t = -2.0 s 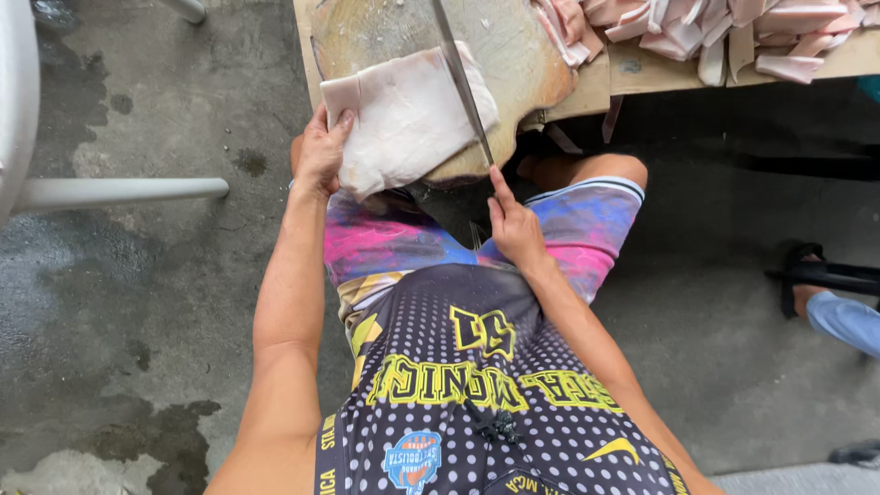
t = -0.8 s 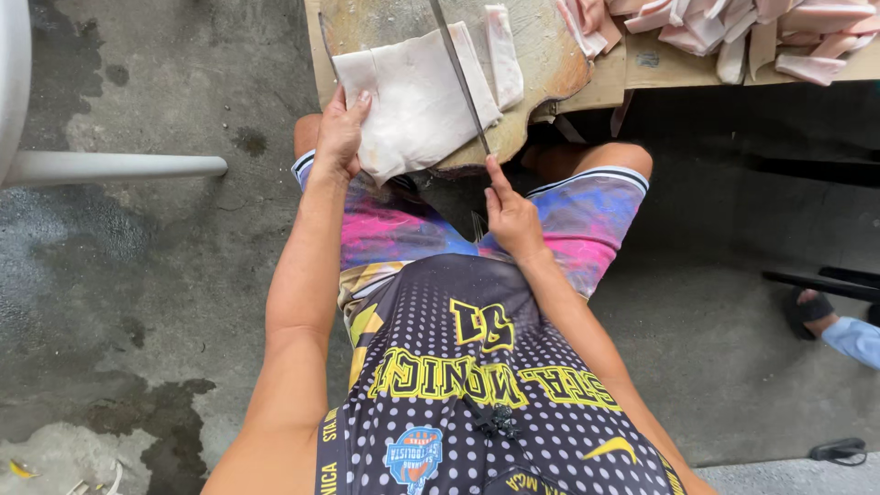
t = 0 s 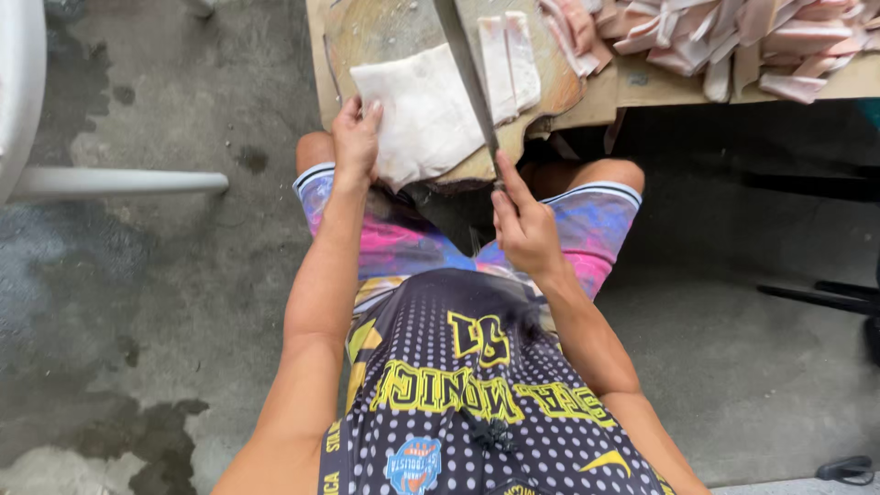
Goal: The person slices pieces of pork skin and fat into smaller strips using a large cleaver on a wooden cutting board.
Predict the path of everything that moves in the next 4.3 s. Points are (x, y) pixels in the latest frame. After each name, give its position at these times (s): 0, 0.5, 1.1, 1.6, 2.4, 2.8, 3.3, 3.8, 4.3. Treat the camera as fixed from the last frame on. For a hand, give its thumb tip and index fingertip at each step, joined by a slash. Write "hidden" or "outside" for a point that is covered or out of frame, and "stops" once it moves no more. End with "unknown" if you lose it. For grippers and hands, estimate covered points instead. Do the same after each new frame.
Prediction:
long steel cleaver: (472, 80) (453, 78) (457, 121) (458, 122) (499, 90) (651, 97) (478, 94) (432, 103) (438, 97)
white slab of pork skin: (419, 115) (422, 117) (422, 141) (400, 145) (440, 122) (430, 131) (417, 139) (423, 140) (418, 127)
left hand: (381, 103)/(378, 85) (386, 98)/(379, 85) (420, 131)/(428, 117) (362, 123)/(357, 111) (417, 118)/(423, 76) (384, 133)/(380, 128) (379, 124)/(376, 108) (387, 117)/(382, 104) (383, 110)/(381, 99)
right hand: (502, 201)/(507, 156) (482, 207)/(486, 170) (484, 243)/(490, 206) (484, 249)/(495, 212) (519, 185)/(531, 145) (574, 241)/(623, 209) (506, 210)/(518, 171) (469, 216)/(477, 177) (474, 217)/(475, 182)

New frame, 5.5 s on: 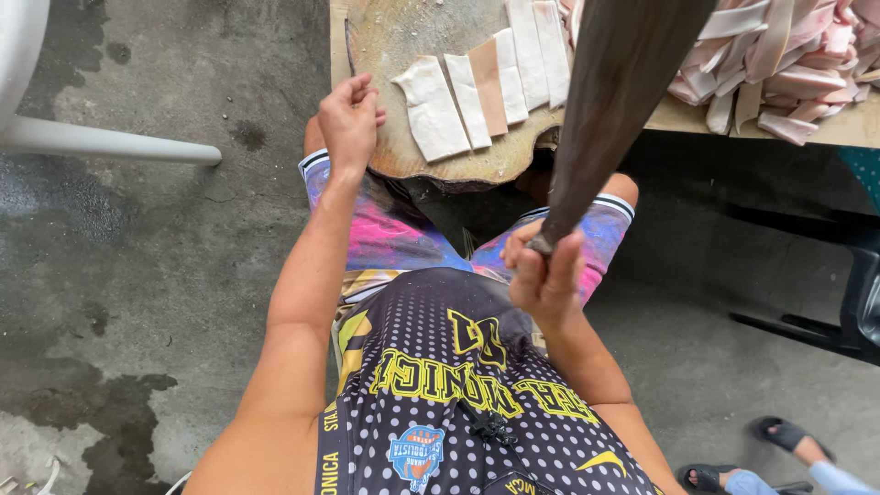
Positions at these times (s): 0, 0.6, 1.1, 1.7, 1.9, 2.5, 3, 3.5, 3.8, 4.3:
long steel cleaver: (605, 103) (447, 84) (639, 106) (627, 102) (625, 100) (589, 116) (529, 119) (528, 124) (525, 123) (555, 110)
bunch of white pork skin strips: (506, 76) (506, 76) (518, 70) (508, 86) (509, 81) (509, 88) (502, 104) (490, 105) (487, 102) (498, 97)
left hand: (374, 92)/(370, 75) (385, 130)/(359, 121) (525, 113)/(565, 90) (557, 48)/(572, 50) (565, 43)/(566, 30) (515, 112)/(565, 62) (429, 136)/(526, 93) (403, 127)/(523, 106) (404, 120)/(522, 100) (421, 122)/(511, 91)
right hand: (527, 250)/(570, 234) (478, 188)/(515, 145) (578, 205)/(576, 184) (576, 190)/(576, 172) (575, 191)/(574, 173) (551, 190)/(548, 192) (509, 197)/(533, 184) (501, 204)/(570, 166) (510, 208)/(545, 176) (598, 207)/(623, 168)

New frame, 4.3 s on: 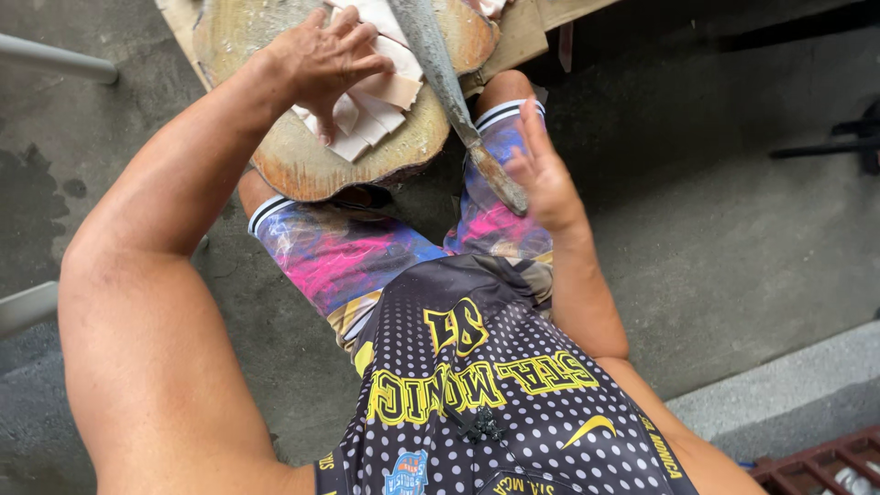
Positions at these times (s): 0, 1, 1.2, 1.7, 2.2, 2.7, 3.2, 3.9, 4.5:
long steel cleaver: (439, 69) (439, 69) (445, 71) (423, 37) (413, 47) (431, 45) (444, 46) outside (424, 37)
bunch of white pork skin strips: (369, 89) (370, 94) (373, 96) (375, 105) (362, 114) (382, 93) (327, 44) outside hidden
single white pork skin strip: hidden hidden hidden hidden hidden hidden (365, 23) (365, 23) (370, 93)
left hand: (320, 146)/(390, 69) (359, 129)/(378, 40) (362, 116)/(371, 56) (328, 146)/(359, 92) (310, 164)/(360, 105) (343, 117)/(365, 74) (320, 95)/(302, 60) outside (368, 129)/(346, 101)
right hand: (508, 159)/(529, 98) (600, 109)/(500, 95) (533, 130)/(495, 108) (464, 180)/(464, 169) (466, 179)/(463, 172) (470, 176)/(467, 167) (476, 177)/(472, 167) (577, 37)/(562, 32) (473, 187)/(474, 174)

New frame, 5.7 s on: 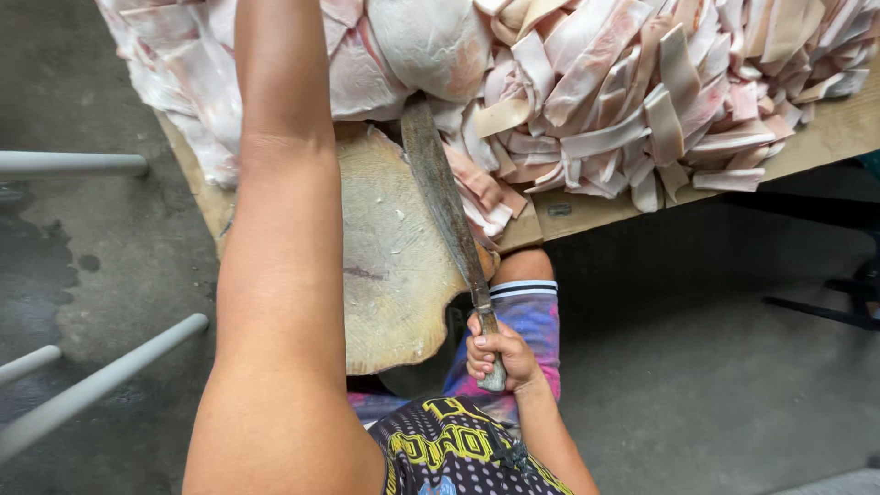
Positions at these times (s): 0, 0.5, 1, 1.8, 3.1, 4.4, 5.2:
long steel cleaver: (447, 206) (460, 213) (460, 222) (459, 273) (444, 292) (367, 304) (425, 424)
pink red-streaked slab of pork skin: hidden (325, 34) (306, 22) (333, 330) (369, 333) (353, 306) (357, 316)
right hand: (482, 345)/(480, 336) (486, 332)/(484, 325) (481, 336)/(480, 327) (467, 383)/(466, 366) (464, 387)/(481, 344) (424, 381)/(420, 353) outside

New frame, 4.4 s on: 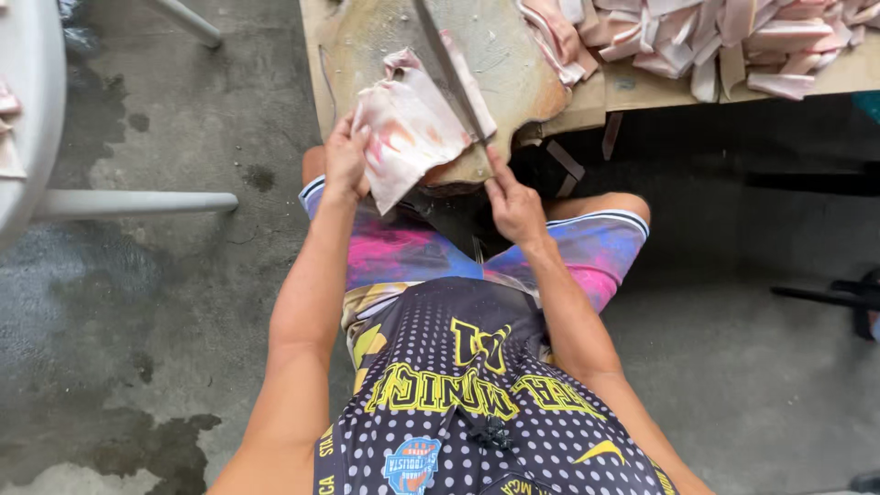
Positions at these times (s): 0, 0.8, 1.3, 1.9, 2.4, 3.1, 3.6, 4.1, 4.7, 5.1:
long steel cleaver: (454, 80) (567, 82) (452, 85) (443, 90) (446, 104) (439, 129) (485, 83) (444, 97) (456, 106) (430, 97)
pink red-streaked slab of pork skin: (413, 127) (419, 129) (402, 139) (426, 138) (438, 143) (415, 97) (412, 111) (409, 117) (402, 121) (418, 116)
bunch of pink pork skin strips: hidden (463, 75) (471, 84) (482, 76) (482, 76) (482, 76) (505, 69) (486, 69) stops
left hand: (374, 130)/(373, 110) (387, 122)/(389, 99) (377, 119)/(379, 98) (402, 121)/(400, 108) (409, 120)/(411, 113) (420, 113)/(433, 106) (396, 119)/(379, 111) (387, 127)/(376, 104) (368, 130)/(365, 114) (391, 126)/(393, 113)
right hand: (490, 180)/(495, 143) (538, 214)/(573, 173) (491, 201)/(493, 164) (477, 200)/(486, 156) (476, 217)/(480, 183) (470, 234)/(474, 196) (499, 191)/(509, 152) (484, 206)/(488, 165) (489, 217)/(494, 178) (469, 208)/(470, 171)

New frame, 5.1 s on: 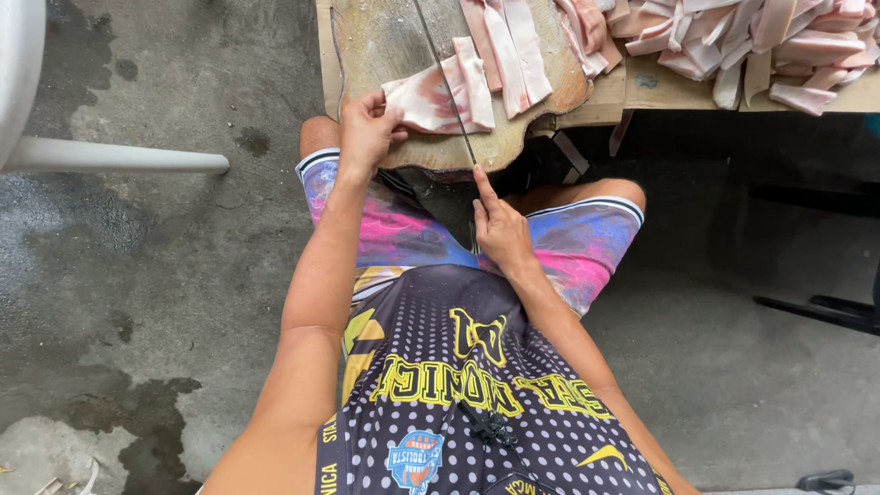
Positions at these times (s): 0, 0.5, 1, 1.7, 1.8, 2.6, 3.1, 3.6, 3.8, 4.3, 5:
long steel cleaver: (447, 83) (465, 97) (487, 86) (440, 90) (442, 85) (540, 89) (453, 94) (472, 97) (564, 113) (454, 88) (465, 115)
pink red-streaked slab of pork skin: (429, 100) (422, 97) (429, 104) (444, 122) (433, 111) (459, 99) (413, 122) (444, 110) (444, 110) (444, 110) (441, 137)
left hand: (401, 109)/(404, 94) (390, 110)/(388, 95) (395, 83)/(405, 69) (417, 133)/(416, 118) (421, 127)/(418, 110) (459, 85)/(447, 60) (401, 119)/(409, 94) (392, 127)/(389, 109) (363, 129)/(358, 117) (406, 106)/(398, 95) (418, 142)/(414, 126)
right hand: (477, 202)/(482, 163) (490, 217)/(491, 188) (503, 204)/(517, 162) (473, 202)/(478, 166) (480, 191)/(491, 150) (532, 230)/(566, 180) (485, 234)/(498, 184) (490, 233)/(508, 183) (497, 236)/(529, 208) (472, 216)/(483, 172) (505, 258)/(512, 215)

